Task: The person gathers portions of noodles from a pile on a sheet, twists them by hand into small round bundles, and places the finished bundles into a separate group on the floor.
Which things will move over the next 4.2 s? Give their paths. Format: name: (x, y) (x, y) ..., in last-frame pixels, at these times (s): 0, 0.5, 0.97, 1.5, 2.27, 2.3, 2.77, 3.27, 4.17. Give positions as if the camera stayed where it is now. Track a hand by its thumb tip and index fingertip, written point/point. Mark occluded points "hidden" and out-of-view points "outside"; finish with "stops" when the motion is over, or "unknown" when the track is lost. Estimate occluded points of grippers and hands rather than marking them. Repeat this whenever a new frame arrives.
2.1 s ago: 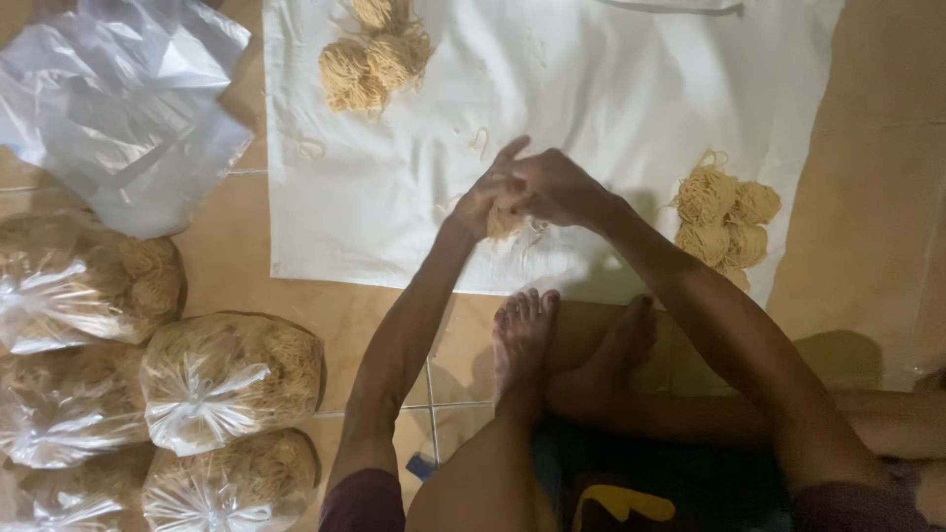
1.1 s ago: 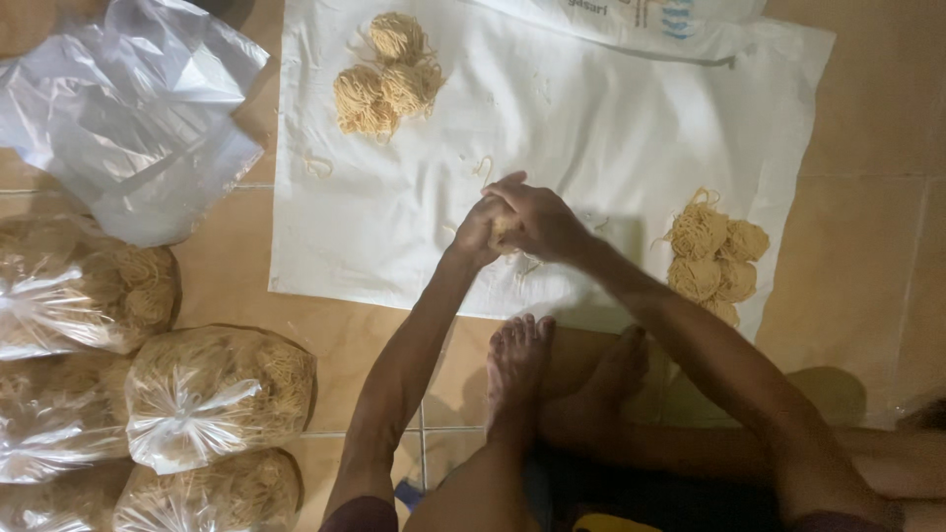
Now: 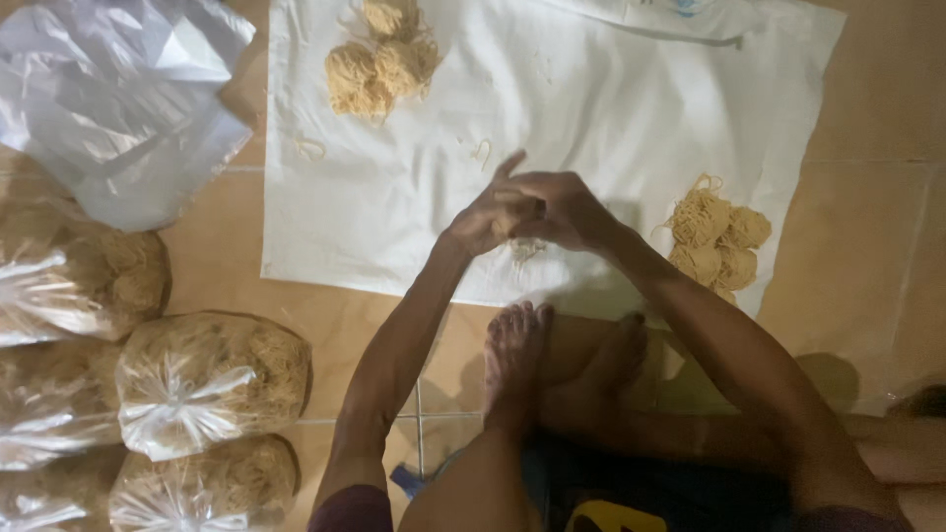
yellow noodle bundle: (513, 211) (509, 205) (510, 220) (527, 189) (684, 210) (685, 206) (658, 206) stops
yellow noodle bundle: hidden hidden hidden hidden hidden hidden hidden outside (514, 144)
left hand: (529, 221)/(529, 154) (534, 216)/(519, 155) (536, 215)/(527, 161) (548, 193)/(549, 180) (589, 240)/(594, 227) (592, 242)/(597, 230) (588, 230)/(582, 204) (563, 236)/(563, 227) (530, 221)/(524, 208)
right hand: (510, 242)/(505, 196) (508, 245)/(508, 187) (498, 247)/(505, 196) (530, 181)/(523, 161) (661, 205)/(679, 204) (667, 201)/(684, 200) (621, 203)/(668, 184) outside (498, 176)/(495, 136)

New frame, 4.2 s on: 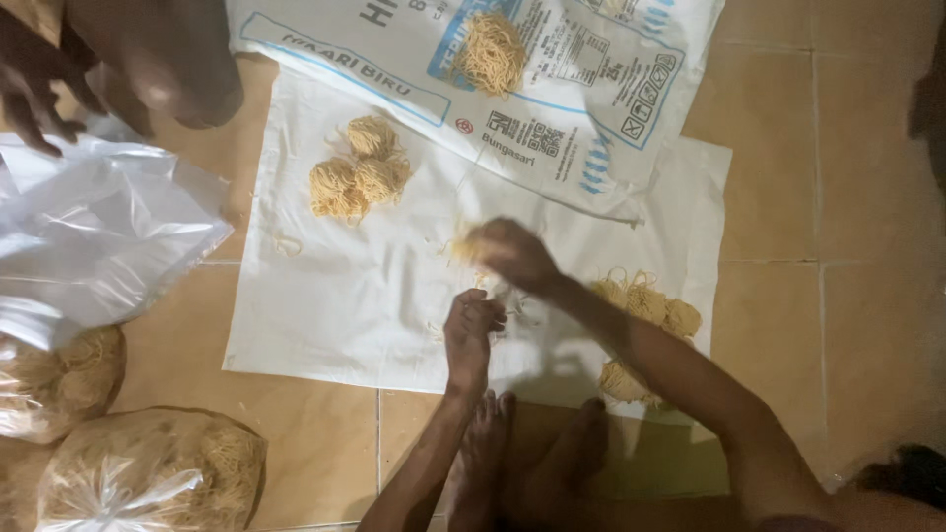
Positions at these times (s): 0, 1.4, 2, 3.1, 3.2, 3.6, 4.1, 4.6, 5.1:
yellow noodle bundle: (476, 247) (482, 292) (468, 277) (468, 272) (468, 276) (462, 282) (451, 270) (456, 290) (458, 268)
left hand: (491, 313)/(486, 301) outside (487, 323)/(472, 282) (466, 301)/(436, 274) (456, 290)/(440, 271) (464, 280)/(458, 246) (447, 316)/(443, 294) (457, 286)/(452, 260) (449, 318)/(452, 296)
right hand: (462, 273)/(460, 239) (558, 264)/(552, 228) (480, 294)/(485, 262) (482, 276)/(484, 244) (483, 272)/(486, 249) (475, 306)/(482, 294) (477, 298)/(474, 280) (469, 260)/(463, 237) (476, 309)/(471, 290)

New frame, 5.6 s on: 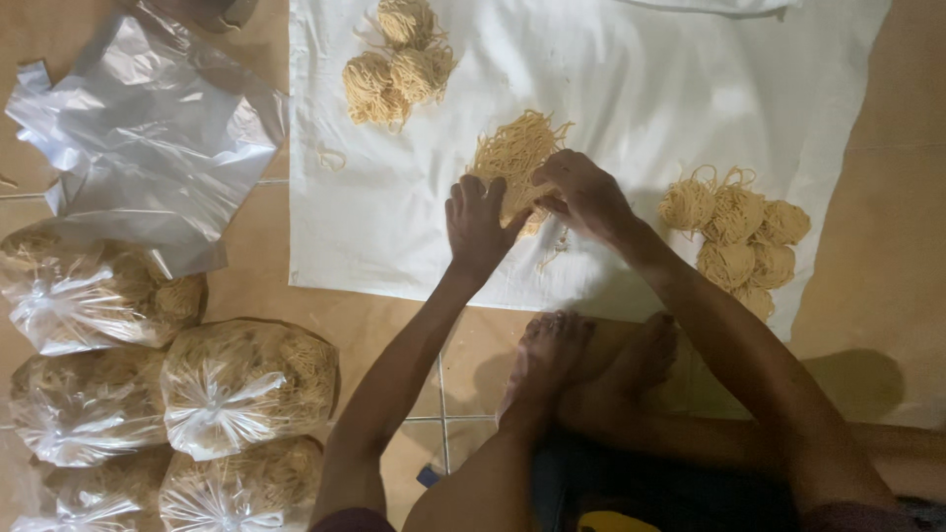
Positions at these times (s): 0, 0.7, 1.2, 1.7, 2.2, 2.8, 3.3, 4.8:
yellow noodle bundle: (519, 166) (513, 164) (505, 182) (497, 191) (495, 184) (507, 179) (496, 189) (520, 184)
left hand: (531, 223)/(502, 195) (487, 199)/(466, 164) (512, 188)/(489, 153) (484, 188)/(486, 157) (482, 203)/(462, 175) (498, 237)/(481, 158) (474, 249)/(475, 173) (534, 229)/(516, 153)
right hand: (541, 208)/(538, 187) (546, 165)/(538, 130) (508, 178)/(504, 154) (535, 168)/(511, 155) (524, 180)/(515, 153) (540, 197)/(518, 144) (530, 205)/(503, 176) (558, 197)/(535, 154)

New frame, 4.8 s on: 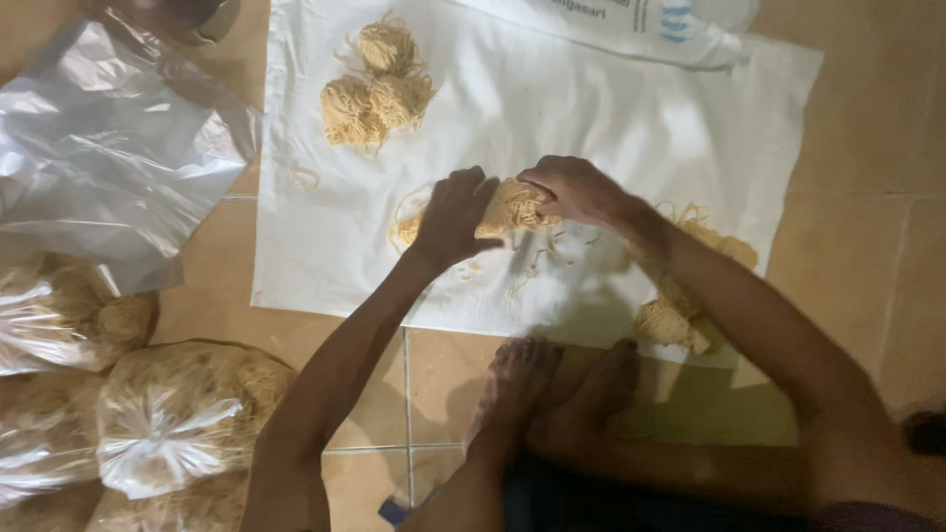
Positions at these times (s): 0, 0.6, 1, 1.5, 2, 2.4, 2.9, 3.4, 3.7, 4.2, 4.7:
yellow noodle bundle: (500, 211) (496, 213) (490, 208) (504, 191) (463, 178) (466, 198) (482, 220) (481, 225) (473, 217) (481, 226) (479, 236)
left hand: (512, 256)/(497, 182) (520, 255)/(504, 185) (512, 247)/(505, 175) (529, 209)/(515, 165) (495, 172)/(473, 152) (472, 179)/(486, 187) (461, 162)/(504, 159) (507, 171)/(522, 173) (490, 176)/(492, 153) (511, 220)/(486, 145) (482, 191)/(487, 151)
right hand: (536, 226)/(516, 184) (532, 226)/(503, 186) (513, 222)/(489, 181) (510, 210)/(501, 175) (482, 214)/(496, 161) (493, 208)/(490, 145) (481, 236)/(471, 200) (488, 204)/(482, 169) (482, 210)/(482, 158) (491, 240)/(467, 178) (468, 220)/(471, 199)

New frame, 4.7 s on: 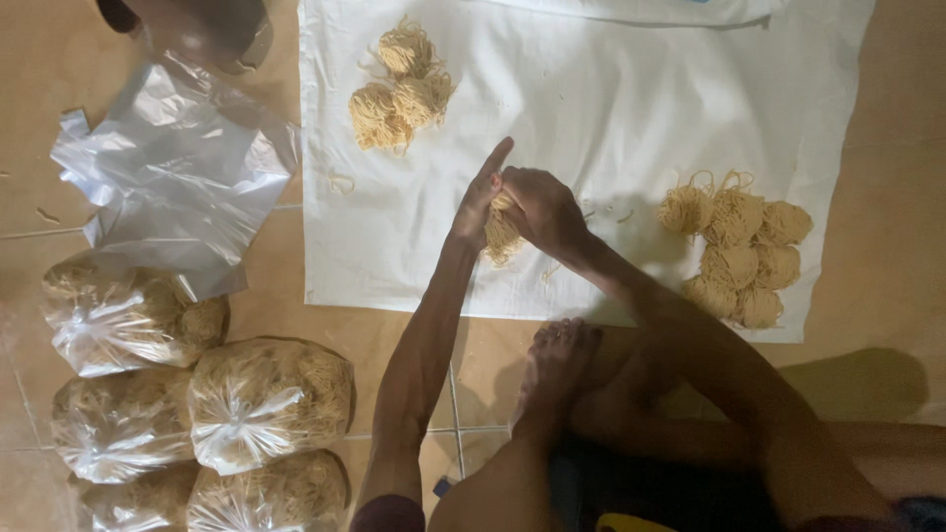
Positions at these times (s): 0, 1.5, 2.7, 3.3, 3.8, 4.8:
yellow noodle bundle: (501, 225) (499, 241) (512, 234) (508, 225) (509, 226) (513, 205)
left hand: (497, 180)/(504, 141) (532, 220)/(521, 166) (526, 219)/(539, 199) (521, 216)/(529, 173) (531, 224)/(519, 168) (544, 221)/(537, 168)
right hand: (490, 209)/(490, 189) (506, 243)/(492, 203) (506, 249)/(489, 206) (497, 256)/(498, 215) (496, 248)/(485, 196) (514, 262)/(492, 188)

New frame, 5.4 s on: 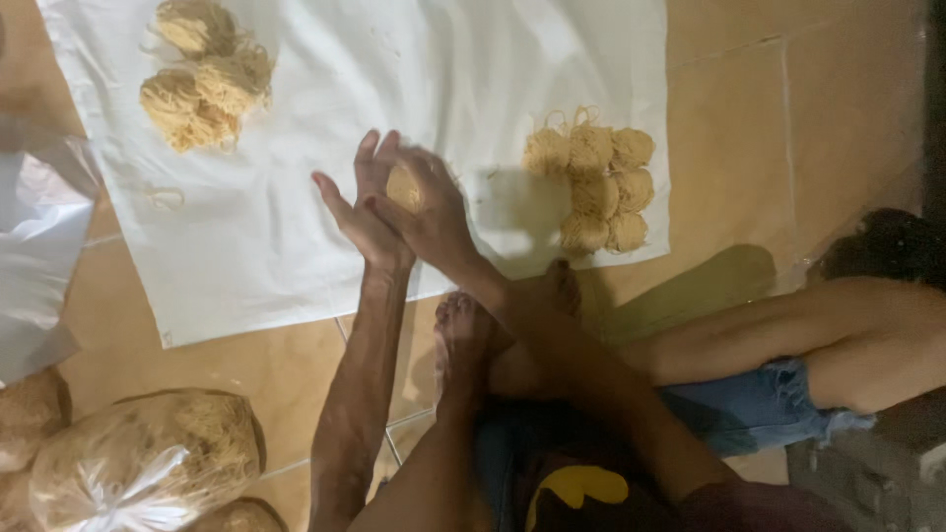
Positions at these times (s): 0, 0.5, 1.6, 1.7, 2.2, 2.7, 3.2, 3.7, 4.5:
yellow noodle bundle: (405, 185) (571, 206) (557, 196) (557, 196) (557, 196) (557, 196) (557, 196) (557, 196) hidden
yellow noodle bundle: hidden hidden outside outside outside (362, 147) (368, 164) (366, 167) (382, 163)
left hand: (317, 192)/(374, 143) (511, 218)/(514, 216) (419, 257)/(422, 261) (422, 251)/(425, 253) (431, 243)/(439, 242) (361, 228)/(362, 221) (367, 162)/(348, 142) (364, 173)/(319, 135) (385, 173)/(359, 133)
right hand: (371, 209)/(386, 168) (539, 210)/(559, 197) outside outside (384, 15)/outside (380, 153)/(374, 90) (398, 176)/(370, 135) (397, 154)/(372, 126) (399, 139)/(381, 120)

